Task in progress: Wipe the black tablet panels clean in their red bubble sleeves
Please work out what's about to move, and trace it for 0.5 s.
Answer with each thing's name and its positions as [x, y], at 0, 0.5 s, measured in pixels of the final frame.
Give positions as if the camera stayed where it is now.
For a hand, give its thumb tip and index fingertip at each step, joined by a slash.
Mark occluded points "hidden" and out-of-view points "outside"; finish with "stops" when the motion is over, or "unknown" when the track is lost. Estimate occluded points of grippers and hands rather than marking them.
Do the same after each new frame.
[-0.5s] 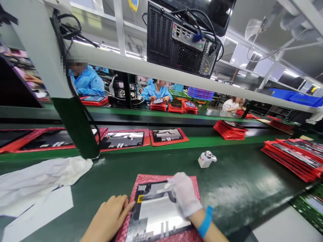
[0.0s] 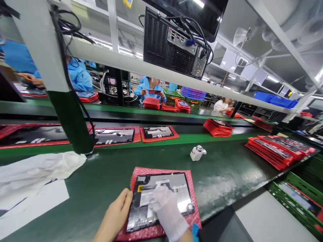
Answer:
white wiping cloth: [153, 200] [164, 169]
left hand: [134, 191]/[130, 204] [137, 189]/[130, 179]
right hand: [154, 195]/[150, 199] [163, 172]/[161, 172]

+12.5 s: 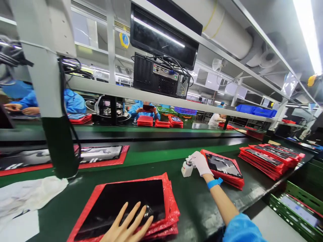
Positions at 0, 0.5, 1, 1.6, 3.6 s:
white wiping cloth: [189, 160] [110, 207] [124, 192] [138, 175] hidden
right hand: [192, 159]/[190, 160] [128, 189]/[125, 199] unknown

